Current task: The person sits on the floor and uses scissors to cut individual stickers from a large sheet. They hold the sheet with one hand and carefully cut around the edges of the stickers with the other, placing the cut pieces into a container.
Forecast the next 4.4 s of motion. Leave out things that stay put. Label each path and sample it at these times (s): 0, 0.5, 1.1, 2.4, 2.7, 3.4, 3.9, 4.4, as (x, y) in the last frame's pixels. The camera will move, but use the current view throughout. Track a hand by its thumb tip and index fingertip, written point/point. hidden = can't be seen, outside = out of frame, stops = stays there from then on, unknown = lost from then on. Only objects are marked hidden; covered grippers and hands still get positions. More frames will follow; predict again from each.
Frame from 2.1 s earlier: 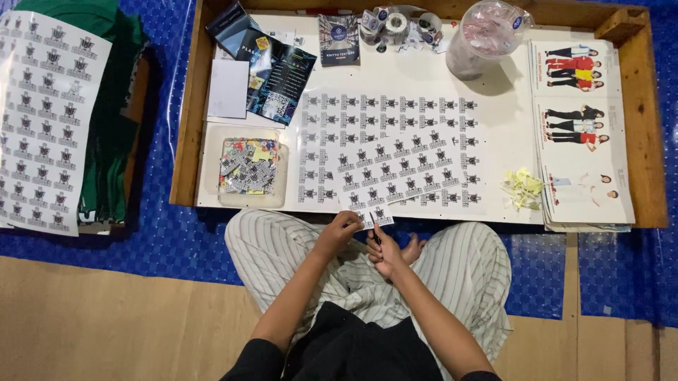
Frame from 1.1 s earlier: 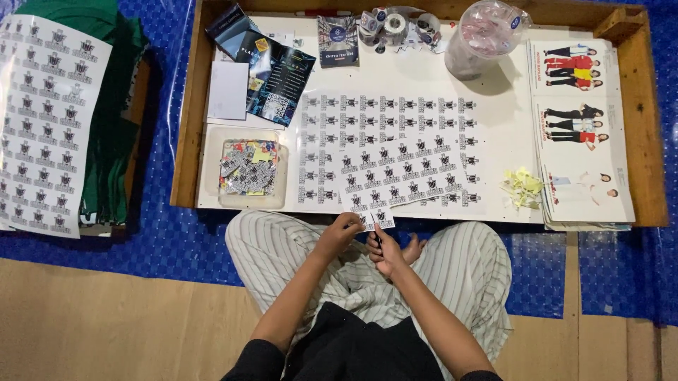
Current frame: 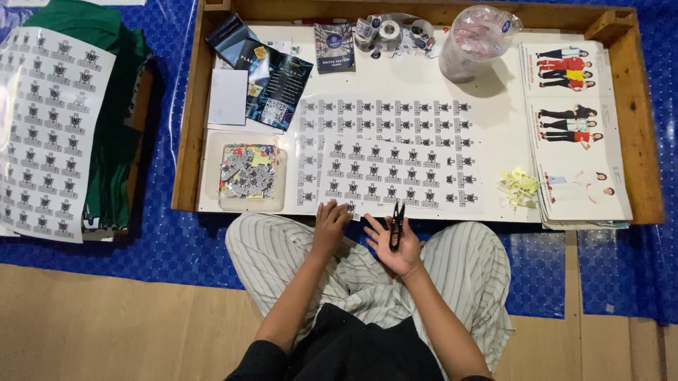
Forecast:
black thread-snip scissors: (396, 226) (406, 224) (397, 238) (367, 216) (367, 215) (368, 211) (366, 209) (364, 206)
partly cut logo sticker sheet: (383, 175) (377, 175) (358, 174) (383, 194) stops
left hand: (350, 218)/(352, 215) (332, 211)/(341, 208) (322, 197)/(317, 194) (343, 208)/(339, 196) (343, 208)/(340, 196) (348, 209)/(344, 197) (346, 210)/(343, 199) (346, 213)/(343, 203)
right hand: (407, 215)/(388, 216) (419, 215)/(403, 211) (410, 227)/(395, 230) (366, 206)/(356, 217) (366, 206)/(354, 217) (367, 199)/(357, 213) stops

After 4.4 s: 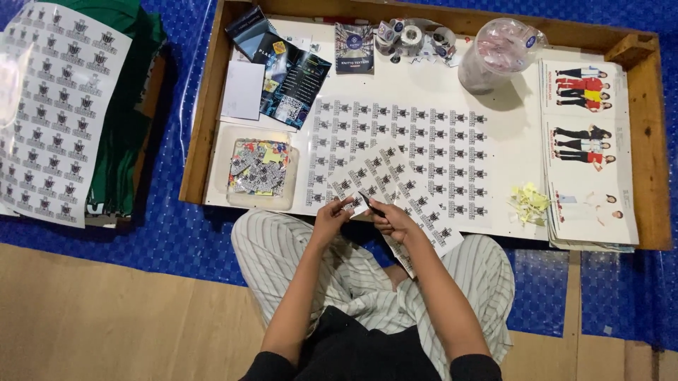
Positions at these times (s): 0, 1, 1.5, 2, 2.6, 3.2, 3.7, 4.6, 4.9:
black thread-snip scissors: (372, 206) (368, 209) (367, 210) (367, 211) (374, 207) (390, 201) (392, 197) (401, 201) (399, 213)
partly cut logo sticker sheet: (394, 198) (397, 201) (397, 202) (398, 203) (395, 198) (403, 193) (410, 185) stops
small cut-out logo sticker: hidden (356, 209) (355, 211) (356, 212) (346, 198) (348, 217) (347, 212) (376, 220) (366, 201)
left hand: (354, 212)/(351, 202) (351, 217)/(346, 211) (351, 219)/(347, 210) (350, 220)/(349, 208) (348, 206)/(345, 190) (352, 216)/(356, 208) (348, 211)/(354, 203) (379, 229)/(377, 211) (361, 208)/(354, 210)
right hand: (372, 199)/(368, 213) (368, 203)/(368, 216) (368, 204)/(367, 218) (367, 204)/(367, 219) (371, 208)/(376, 215) (385, 203)/(387, 209) (389, 196)/(381, 202) (395, 206)/(390, 210) (400, 214)/(387, 216)

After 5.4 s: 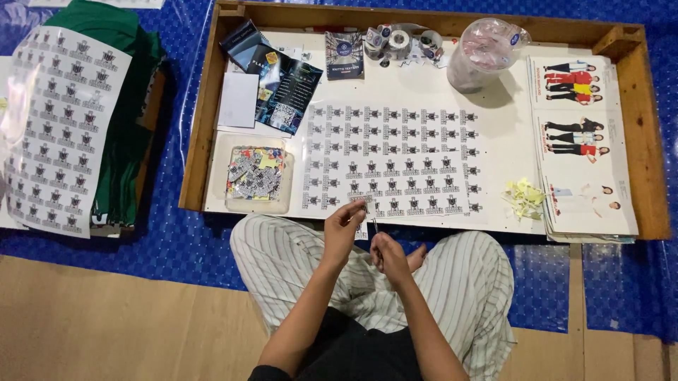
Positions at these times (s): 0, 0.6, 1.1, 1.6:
small cut-out logo sticker: (362, 208) (369, 216) (368, 220) (369, 222)
left hand: (363, 212)/(363, 201) (367, 225)/(371, 203) (375, 221)/(368, 208) (373, 222)/(367, 213)

